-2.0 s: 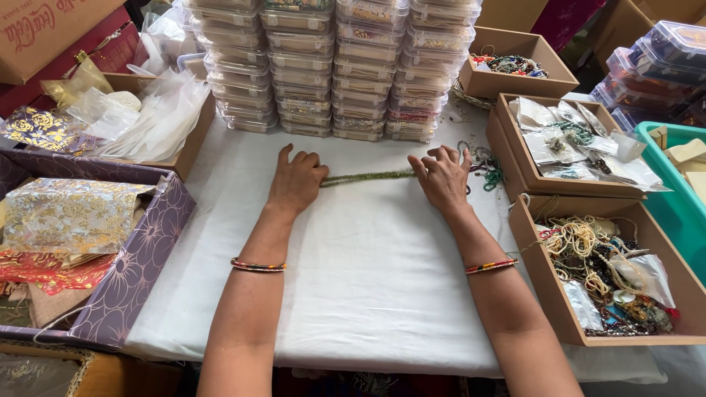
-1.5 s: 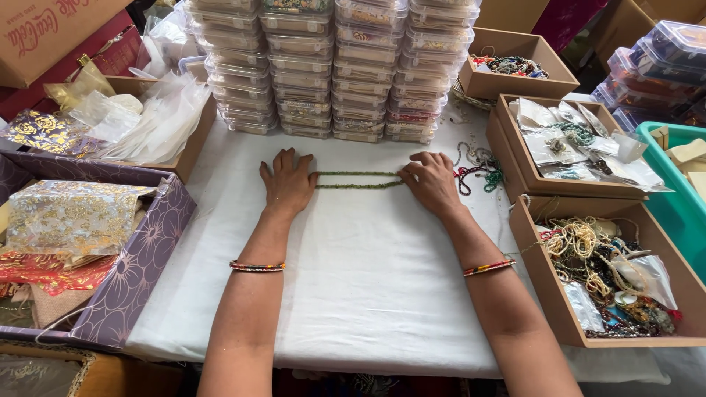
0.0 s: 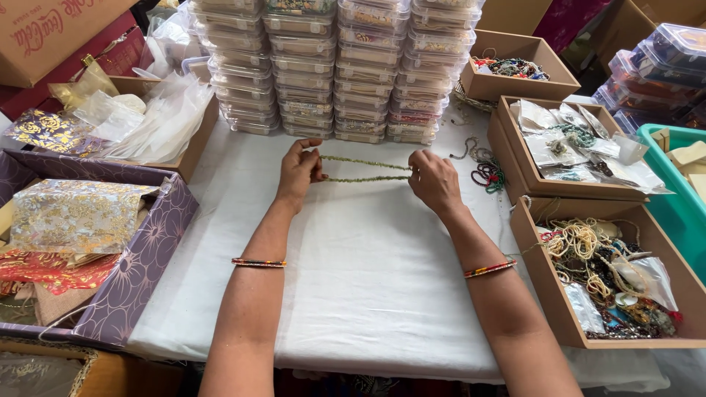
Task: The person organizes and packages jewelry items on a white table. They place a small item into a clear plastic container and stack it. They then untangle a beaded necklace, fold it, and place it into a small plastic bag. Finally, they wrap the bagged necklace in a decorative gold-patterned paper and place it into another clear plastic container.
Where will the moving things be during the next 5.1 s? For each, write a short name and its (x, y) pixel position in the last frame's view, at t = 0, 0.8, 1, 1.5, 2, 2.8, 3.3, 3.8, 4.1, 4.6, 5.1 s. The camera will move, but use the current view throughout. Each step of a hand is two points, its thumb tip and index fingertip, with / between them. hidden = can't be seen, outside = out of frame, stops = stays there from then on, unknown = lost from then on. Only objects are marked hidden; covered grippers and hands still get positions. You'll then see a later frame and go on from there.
green beaded necklace: (364, 171) (366, 181) (366, 183) (364, 181) (368, 181) (373, 183) (374, 181) (366, 176) (383, 185) (351, 173) (370, 191)
left hand: (317, 150)/(320, 144) (326, 179)/(331, 175) (314, 178)/(318, 171) (329, 174)/(320, 176) (343, 189)/(332, 185) (327, 184)/(333, 186) (335, 184)/(328, 178) (357, 160)/(363, 158) (365, 173)/(363, 176) (337, 148)/(348, 140) (364, 173)/(368, 184)
right hand: (414, 173)/(413, 166) (402, 192)/(404, 187) (412, 193)/(413, 188) (397, 187)/(405, 187) (397, 181)/(397, 175) (413, 173)/(411, 168) (421, 170)/(419, 168) (370, 188)/(369, 170) (381, 174)/(381, 169) (367, 187)/(372, 183) (373, 176)/(377, 172)

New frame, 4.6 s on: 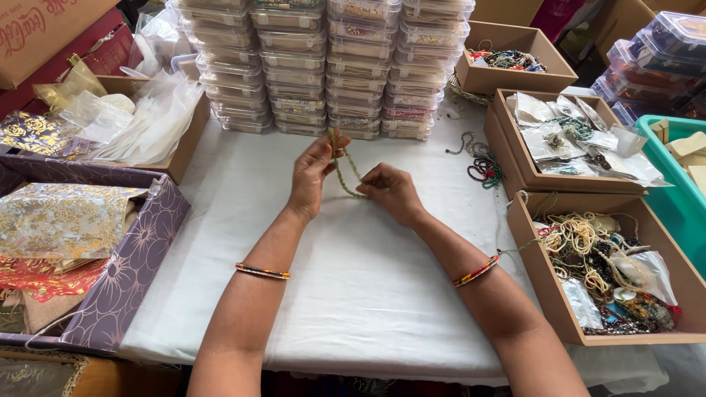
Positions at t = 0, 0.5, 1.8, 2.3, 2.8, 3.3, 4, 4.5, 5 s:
green beaded necklace: (346, 171) (366, 189) (353, 162) (361, 184) (367, 189) (361, 181) (347, 174) (360, 172) (344, 161)
thin silver-gray bead strand: (464, 142) (464, 142) (464, 142) (464, 142) (464, 142) (464, 142) (451, 169) (443, 176) (430, 179)
left hand: (332, 146)/(343, 138) (359, 171)/(364, 182) (353, 177)/(358, 156) (361, 187)/(364, 186) (366, 196)/(364, 189) (364, 184)/(361, 188) (354, 165)/(357, 174) (370, 179)/(369, 179) (351, 161)/(352, 165)
right hand: (363, 185)/(368, 181) (369, 174)/(373, 170) (363, 188)/(360, 180) (370, 180)/(368, 167) (369, 192)/(370, 178) (372, 179)/(372, 172) (389, 179)/(384, 175) (370, 176)/(374, 168) (360, 191)/(359, 189)

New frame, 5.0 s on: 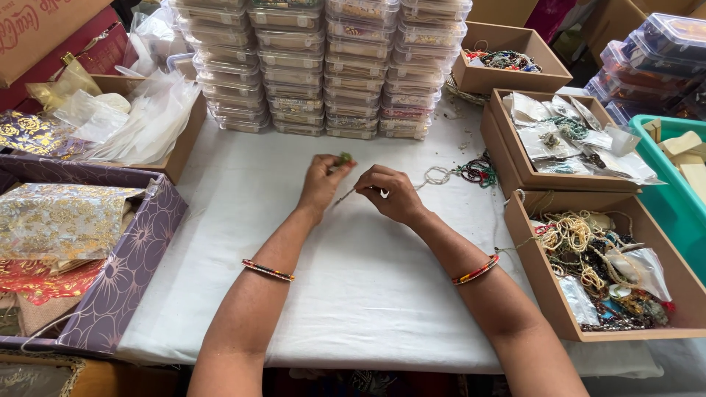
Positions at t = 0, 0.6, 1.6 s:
thin silver-gray bead strand: (430, 178) (423, 181) (370, 171)
right hand: (359, 190)/(358, 188) (361, 189)/(359, 181) (372, 175)/(375, 167)

